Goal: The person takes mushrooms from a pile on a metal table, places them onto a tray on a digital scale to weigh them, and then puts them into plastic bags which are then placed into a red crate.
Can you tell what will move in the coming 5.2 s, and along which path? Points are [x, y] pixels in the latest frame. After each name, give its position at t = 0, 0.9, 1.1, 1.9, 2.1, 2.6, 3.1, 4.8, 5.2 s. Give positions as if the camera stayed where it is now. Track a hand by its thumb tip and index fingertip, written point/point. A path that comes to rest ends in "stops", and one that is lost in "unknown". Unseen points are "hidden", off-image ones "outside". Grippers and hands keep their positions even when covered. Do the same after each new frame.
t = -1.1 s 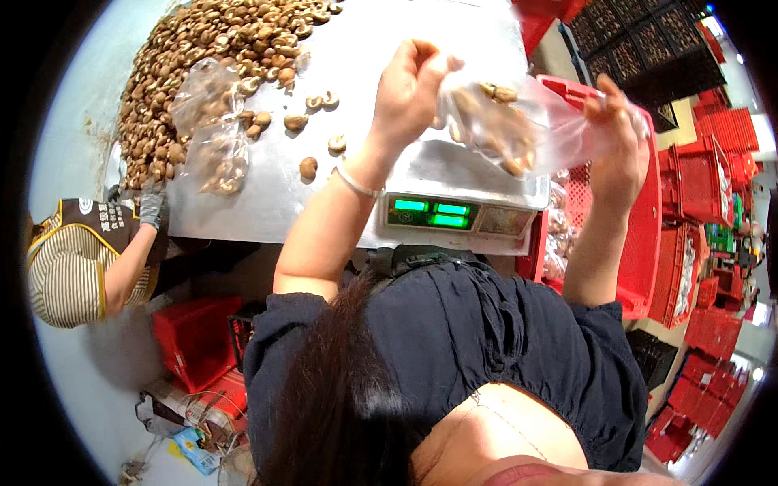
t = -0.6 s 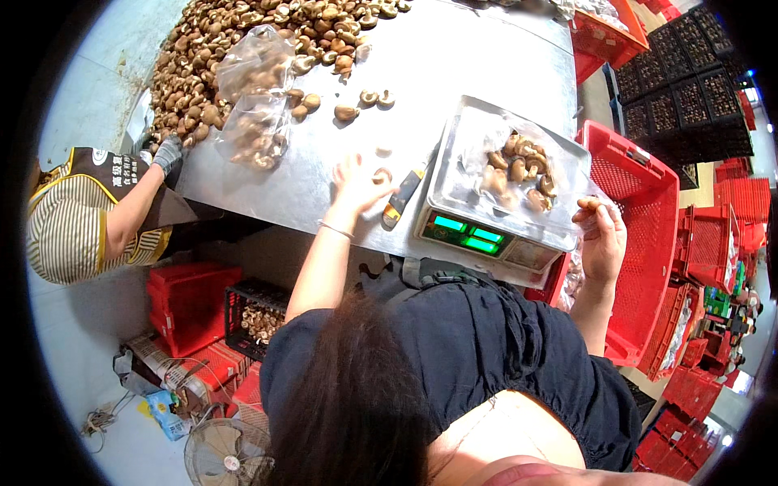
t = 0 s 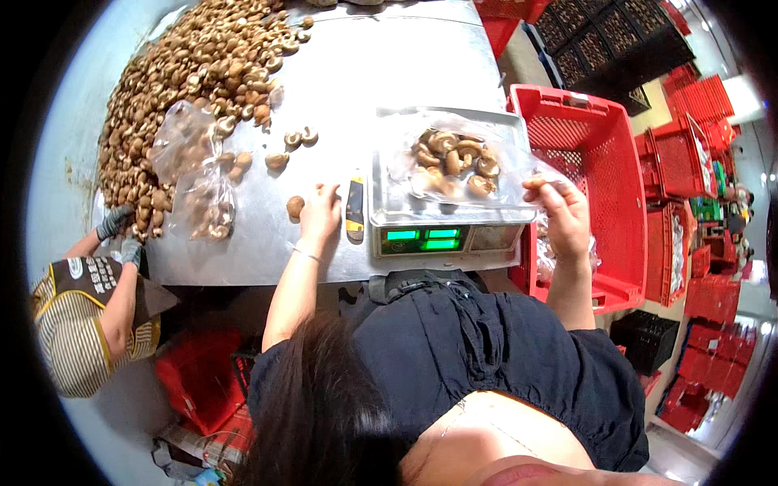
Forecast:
clear plastic bag of mushrooms: [455, 163] [463, 162] [473, 151] [458, 179] [470, 172] [457, 208] [449, 200] [586, 198] [569, 223]
left hand: [334, 197]/[332, 182] [395, 110]/[390, 87] [396, 101]/[376, 53] [428, 183]/[403, 149] [444, 167]/[454, 161] [486, 189]/[491, 169] [469, 175]/[468, 162] [374, 159]/[372, 149] [379, 148]/[377, 139]
right hand: [544, 189]/[531, 183] [551, 158]/[544, 137] [579, 150]/[574, 124] [523, 206]/[539, 172] [520, 177]/[511, 165] [508, 175]/[506, 162] [480, 188]/[475, 158] [604, 191]/[599, 193] [575, 208]/[575, 209]

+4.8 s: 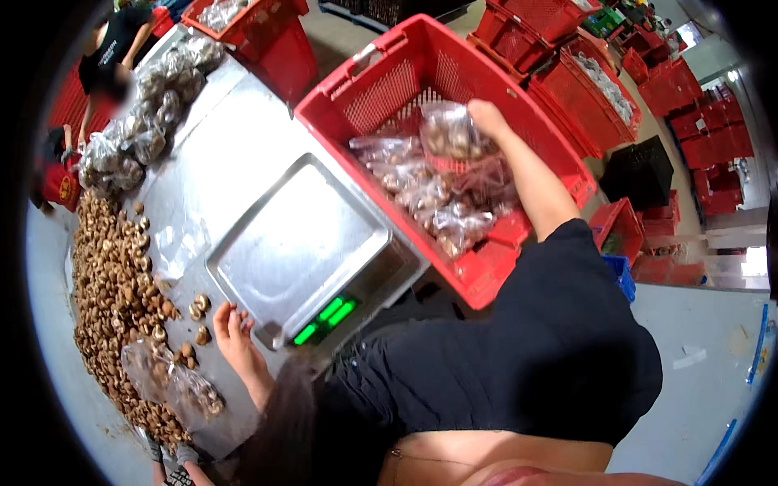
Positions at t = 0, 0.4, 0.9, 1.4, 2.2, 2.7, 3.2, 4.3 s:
clear plastic bag of mushrooms: [452, 134] [463, 163] [369, 207] [392, 238] [366, 233] [300, 284] [288, 283] [368, 253]
left hand: [231, 313]/[227, 303] [229, 300]/[224, 292] [349, 227]/[339, 196] [380, 245]/[367, 206] [352, 277]/[313, 214] [288, 313]/[251, 273] [293, 306]/[254, 286] [369, 274]/[318, 240]
right hand: [465, 109]/[463, 114] [458, 144]/[459, 144] [415, 180]/[400, 177] [429, 211]/[400, 195] [411, 186]/[367, 183] [327, 219]/[294, 243] [308, 259]/[301, 236] [397, 244]/[390, 218]

